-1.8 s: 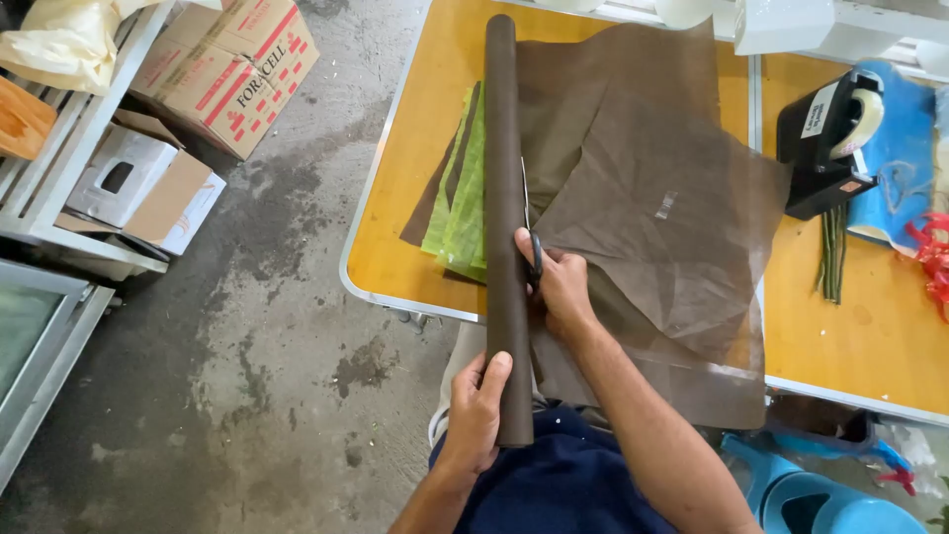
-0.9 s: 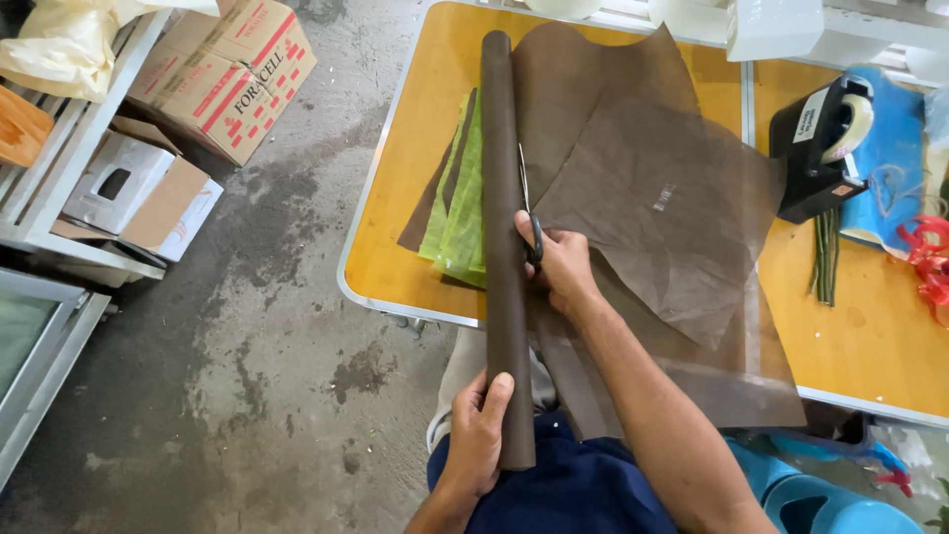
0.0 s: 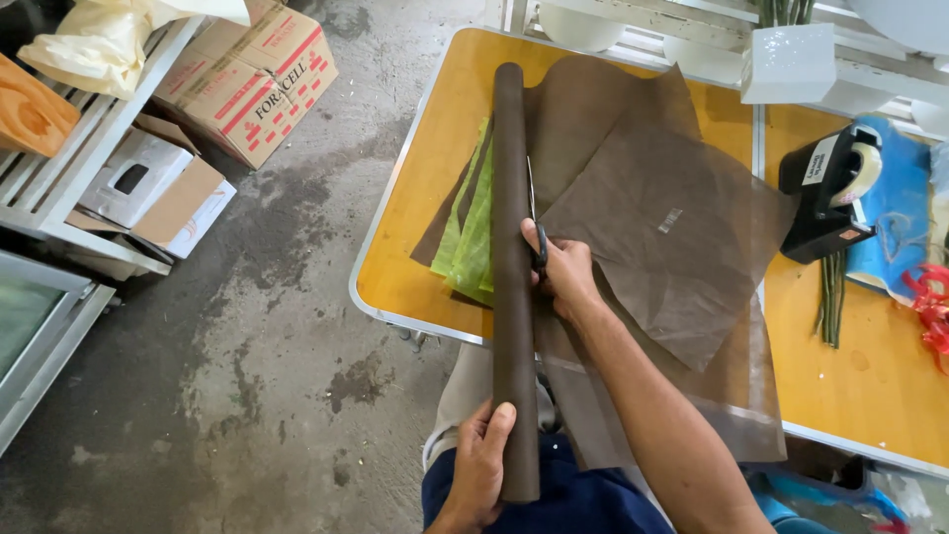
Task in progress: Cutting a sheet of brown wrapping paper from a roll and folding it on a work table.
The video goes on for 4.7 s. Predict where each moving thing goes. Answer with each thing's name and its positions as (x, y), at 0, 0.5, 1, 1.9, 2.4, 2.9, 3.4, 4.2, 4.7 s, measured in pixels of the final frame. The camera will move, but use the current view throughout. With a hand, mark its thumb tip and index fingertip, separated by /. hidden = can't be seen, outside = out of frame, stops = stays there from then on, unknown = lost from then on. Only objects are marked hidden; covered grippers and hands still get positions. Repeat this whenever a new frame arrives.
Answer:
roll of brown wrapping paper: (512, 277) (512, 280) (509, 284) (506, 289) (503, 284) (507, 289) (505, 286) (496, 278) (492, 279)
black-handled scissors: (537, 227) (536, 213) (533, 208) (530, 195) (525, 198) (527, 186) (526, 172) (511, 138) (512, 114)
left hand: (508, 404)/(531, 406) (509, 410)/(527, 405) (507, 411)/(529, 414) (503, 416)/(523, 418) (505, 407)/(511, 395) (518, 416)/(511, 397) (515, 417)/(510, 400) (505, 414)/(506, 402) (498, 431)/(495, 412)
right hand: (524, 220)/(534, 258) (522, 205)/(541, 240) (519, 200)/(543, 235) (516, 185)/(539, 219) (512, 192)/(525, 230) (514, 178)/(532, 210) (513, 166)/(543, 194) (497, 129)/(514, 167) (498, 106)/(522, 135)

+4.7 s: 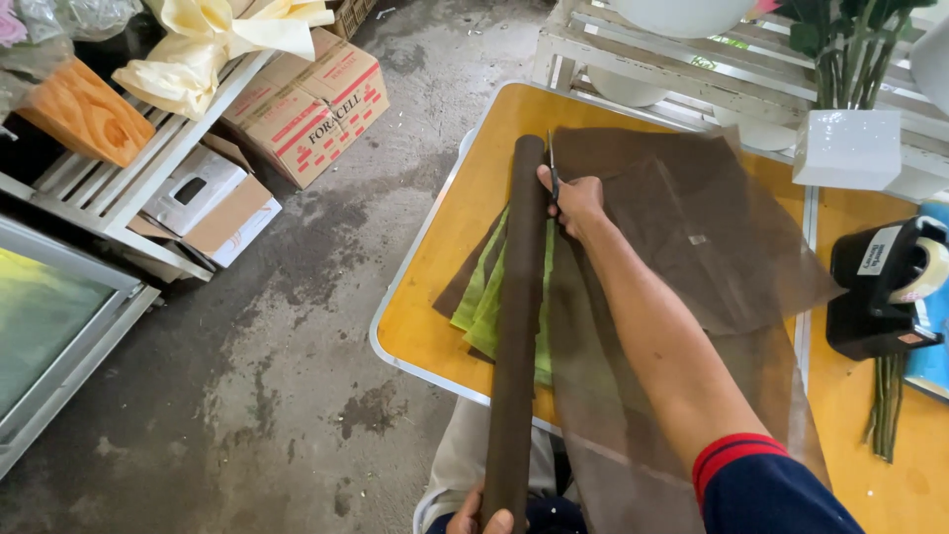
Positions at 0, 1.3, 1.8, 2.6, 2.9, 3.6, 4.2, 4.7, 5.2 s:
roll of brown wrapping paper: (516, 338) (530, 240) (515, 243) (556, 196) (542, 198) (487, 222) (528, 205) (530, 214) (521, 213)
black-handled scissors: (553, 175) (915, 486) (915, 495) stops
square brown paper sheet with label: (694, 242) (694, 242) (694, 242) (659, 217) (741, 257) (750, 344) (745, 334) (737, 336) (732, 336)
left hand: (505, 504)/(505, 478) (513, 368)/(474, 321) (511, 357)/(474, 315) (545, 327)/(542, 300) (528, 330)/(531, 308) (506, 332)/(508, 312) (522, 342)/(513, 314) (520, 346)/(514, 318) (515, 345)/(515, 323)
right hand: (539, 166)/(561, 197) (914, 519)/(919, 521) (635, 381)/(642, 338) (631, 272)/(635, 263) (793, 349)/(803, 345) (736, 457)/(737, 432) (690, 440)/(682, 397) (689, 433)/(690, 391) (692, 452)/(676, 396)

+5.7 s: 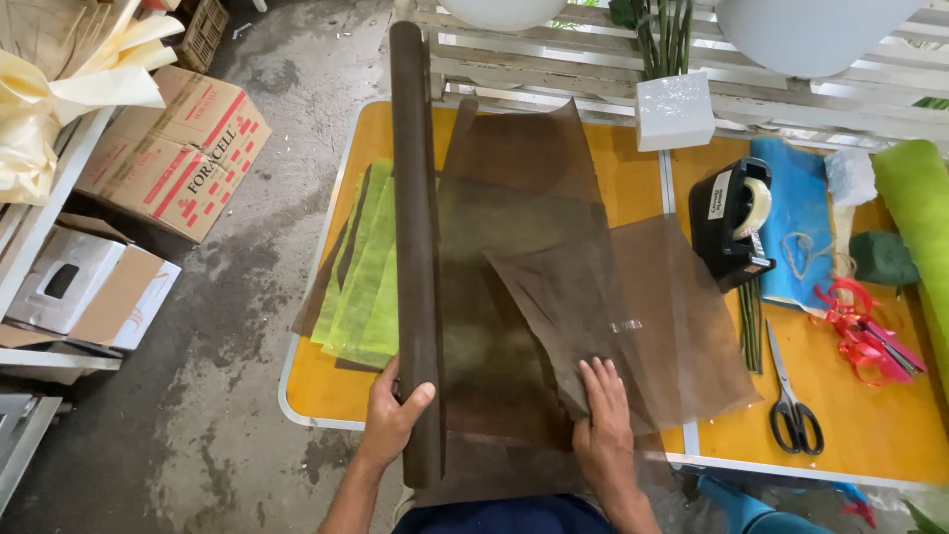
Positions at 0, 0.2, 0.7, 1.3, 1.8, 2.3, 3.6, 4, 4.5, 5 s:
roll of brown wrapping paper: (415, 249) (431, 256) (415, 254) (390, 237) (374, 259) (388, 291) (343, 247) (80, 277) (57, 306) (22, 349)
long brown wrapping paper sheet: (519, 289) (519, 289) (519, 289) (519, 289) (519, 289) (519, 289) (465, 310) (292, 311) (324, 244) (375, 136)
square brown paper sheet with label: (623, 323) (601, 309) (679, 287) (609, 320) (594, 328) (585, 333) (597, 330) (532, 300) (531, 303) (552, 335)
left hand: (431, 383)/(426, 349) (439, 387)/(428, 348) (425, 382)/(427, 363) (416, 355)/(411, 326) (385, 386)/(353, 353) (407, 371)/(351, 317) (370, 304)/(364, 293) (132, 274)/(154, 263) unknown
right hand: (597, 425)/(582, 366) (573, 392)/(553, 336) (727, 349)/(719, 334) (566, 397)/(538, 351) (560, 407)/(546, 368) (597, 375)/(604, 336) (690, 368)/(687, 353) (611, 336)/(608, 321) (590, 337)/(600, 311) (599, 332)/(616, 280)

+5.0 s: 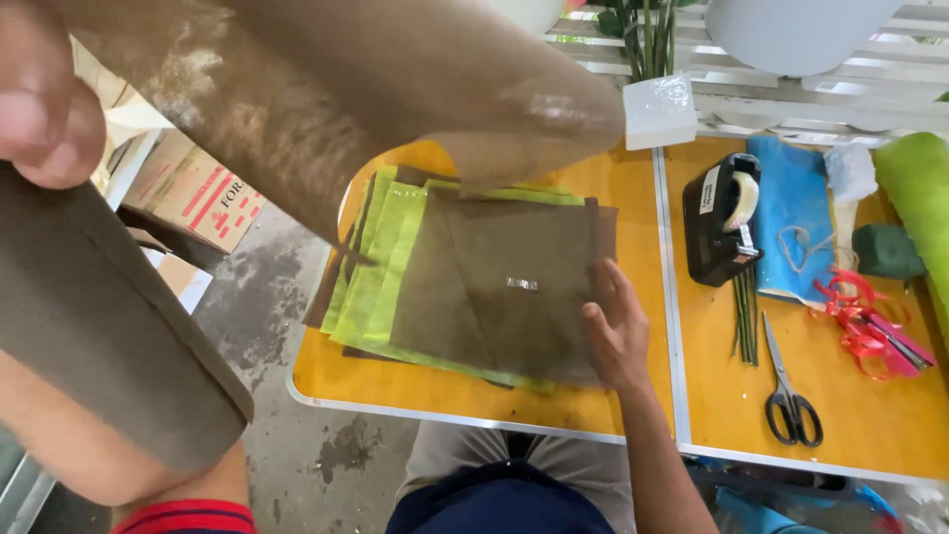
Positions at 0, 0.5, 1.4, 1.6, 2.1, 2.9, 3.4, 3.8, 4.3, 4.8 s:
roll of brown wrapping paper: (67, 260) (219, 161) (411, 261) (411, 258) (428, 242) (534, 296) (564, 295) (562, 294) (526, 294) (538, 290)
long brown wrapping paper sheet: (341, 96) (444, 154) (530, 292) (523, 297) (527, 281) (565, 295) stops
left hand: outside/(33, 138) (230, 153)/(251, 121) (424, 291)/(430, 283) (428, 293)/(422, 291) (453, 326)/(442, 311) (555, 330)/(528, 306) (573, 313)/(558, 296) (568, 316)/(572, 275) (550, 318)/(551, 281) (554, 310)/(563, 268)
right hand: (582, 307)/(601, 260) (552, 141)/(546, 147) (609, 365)/(637, 321) (614, 350)/(629, 310) (618, 346)/(622, 326) (651, 326)/(665, 308) (584, 312)/(592, 284) (599, 312)/(593, 297) (622, 313)/(613, 303) (647, 323)/(642, 309)

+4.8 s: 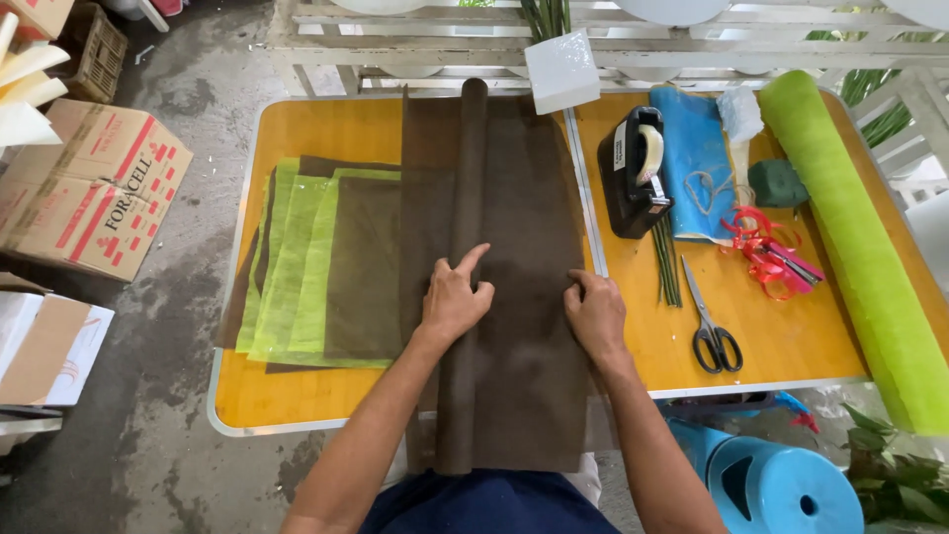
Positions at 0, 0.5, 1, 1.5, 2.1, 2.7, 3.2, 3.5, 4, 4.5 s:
roll of brown wrapping paper: (464, 271) (431, 278) (405, 279) (404, 278) (373, 282) (367, 252) (366, 256) (369, 266) (345, 277) (353, 268)
left hand: (483, 289)/(485, 245) (455, 294)/(445, 250) (433, 288)/(428, 245) (425, 293)/(422, 242) (395, 282)/(385, 226) (381, 261)/(375, 218) (386, 260)/(378, 215) (388, 261)/(379, 216) (370, 268)/(339, 211) (374, 261)/(339, 228)
right hand: (574, 286)/(568, 273) (576, 283)/(572, 279) (580, 282)/(572, 278) (565, 246)/(564, 234) (570, 249)/(570, 238) (576, 239)/(577, 237) (590, 331)/(594, 307) (544, 282)/(541, 252) (527, 232)/(535, 205) (534, 222)/(541, 197)

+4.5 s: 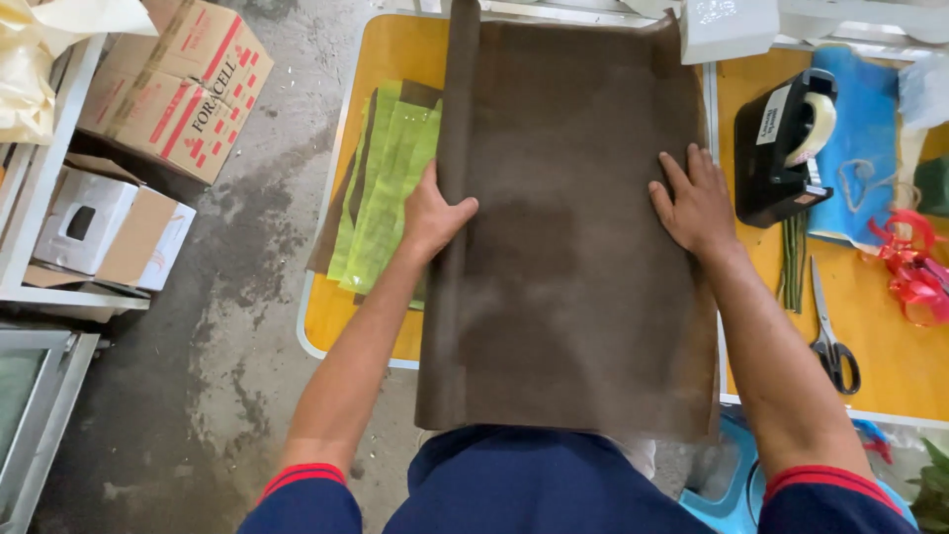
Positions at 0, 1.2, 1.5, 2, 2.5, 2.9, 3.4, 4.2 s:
roll of brown wrapping paper: (449, 205) (462, 218) (464, 212) (465, 204) (462, 230) (461, 278) stops
black-handled scissors: (827, 338) (827, 338) (827, 338) (828, 339) (657, 459) outside (484, 487) (494, 477)
left hand: (474, 202)/(440, 159) (480, 201)/(447, 166) (480, 197)/(448, 163) (483, 222)/(439, 190) (480, 382)/(440, 334) (476, 396)/(463, 363) (474, 397)/(468, 371) (478, 388)/(470, 366)
right hand: (651, 185)/(663, 157) (694, 156)/(693, 146) (737, 228)/(740, 218) (827, 366)/(840, 359) (632, 528)/(634, 486) outside (487, 511)/(468, 523) (490, 497)/(486, 518)

